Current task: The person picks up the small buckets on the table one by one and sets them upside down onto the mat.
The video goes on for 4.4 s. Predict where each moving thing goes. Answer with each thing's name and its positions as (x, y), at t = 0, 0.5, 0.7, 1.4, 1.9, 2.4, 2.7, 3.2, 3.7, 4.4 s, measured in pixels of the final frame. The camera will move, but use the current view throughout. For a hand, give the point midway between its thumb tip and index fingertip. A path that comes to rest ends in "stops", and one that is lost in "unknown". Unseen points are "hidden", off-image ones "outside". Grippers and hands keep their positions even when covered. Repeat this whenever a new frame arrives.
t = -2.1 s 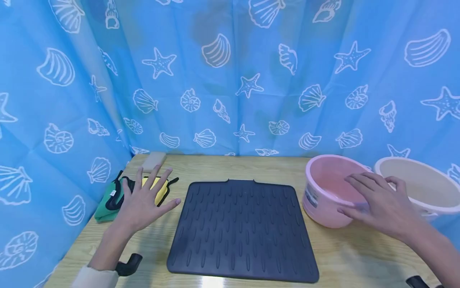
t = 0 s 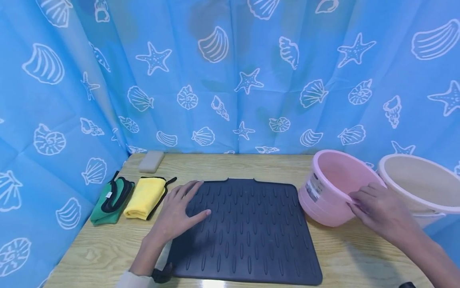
small pink plastic bucket: (336, 188) (330, 185) (326, 184) (309, 182) (297, 182) (286, 182) (277, 183) (267, 184) (254, 182) (239, 182)
left hand: (211, 194) (218, 191) (221, 190) (226, 188) (229, 188) (234, 187) (237, 188) (236, 184) (229, 181) (217, 181)
right hand: (346, 200) (347, 197) (346, 198) (330, 192) (322, 192) (312, 191) (305, 190) (295, 188) (287, 187) (276, 189)

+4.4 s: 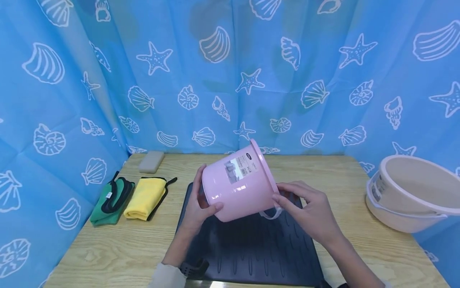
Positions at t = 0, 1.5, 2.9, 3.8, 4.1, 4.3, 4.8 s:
small pink plastic bucket: (240, 182) (195, 179) (164, 176) (152, 174) (153, 174) (159, 174) (182, 181)
left hand: (218, 181) (175, 178) (146, 171) (138, 164) (142, 164) (149, 164) (174, 169)
right hand: (277, 190) (295, 225) (297, 259) stops

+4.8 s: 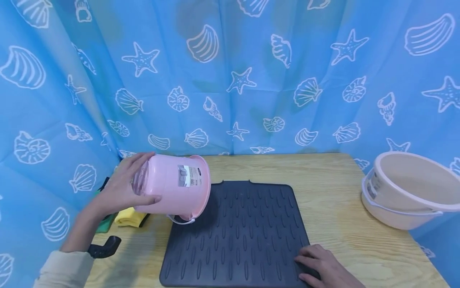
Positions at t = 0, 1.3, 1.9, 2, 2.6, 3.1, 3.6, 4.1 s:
small pink plastic bucket: (172, 186) (195, 190) (200, 189) (200, 189) (203, 189) stops
left hand: (164, 174) (198, 171) (205, 170) (206, 169) (210, 168) (214, 168) (216, 169) (219, 170)

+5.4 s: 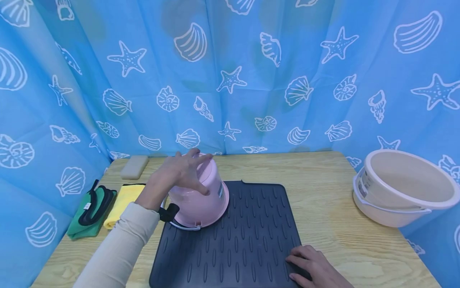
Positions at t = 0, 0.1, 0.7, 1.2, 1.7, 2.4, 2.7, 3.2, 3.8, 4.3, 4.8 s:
left hand: (215, 172) (216, 172) (218, 172) (222, 168) (237, 189) (248, 215) (250, 222) (254, 230) (255, 237) stops
right hand: (287, 263) (287, 262) (287, 262) (287, 263) (288, 263) (288, 262) (288, 262) (288, 262) (288, 262) (307, 240) (347, 201)

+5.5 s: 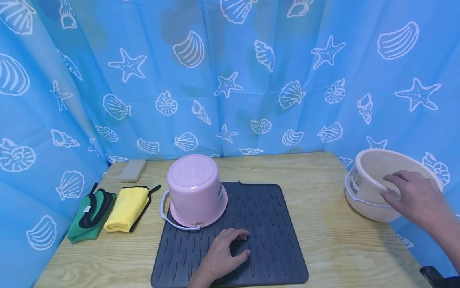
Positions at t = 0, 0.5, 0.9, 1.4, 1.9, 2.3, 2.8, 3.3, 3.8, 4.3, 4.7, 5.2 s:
small cream plastic bucket: (391, 186) (389, 184) (387, 184) (371, 177) (348, 176) (334, 176) (323, 178) (309, 181) (295, 180) (286, 181) (282, 180) (277, 177)
right hand: (382, 186) (387, 192) (387, 189) (376, 186) (356, 187) (344, 188) (334, 189) (324, 190) (314, 189) (311, 188) (308, 187) (306, 185)

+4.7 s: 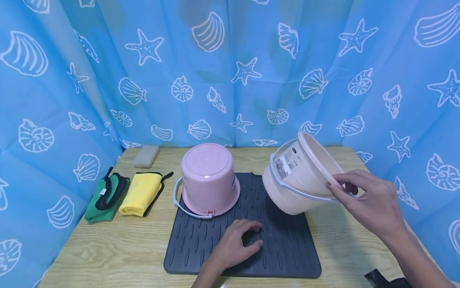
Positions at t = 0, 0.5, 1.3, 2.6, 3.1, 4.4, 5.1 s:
small cream plastic bucket: (305, 174) (300, 171) (296, 172) (289, 173) (288, 167) (282, 155) (283, 153)
left hand: (265, 229) (258, 206) (261, 178) (263, 173) (263, 166) (259, 150) (264, 144)
right hand: (330, 182) (328, 180) (328, 178) (323, 179) (331, 177) (308, 232) (297, 247)

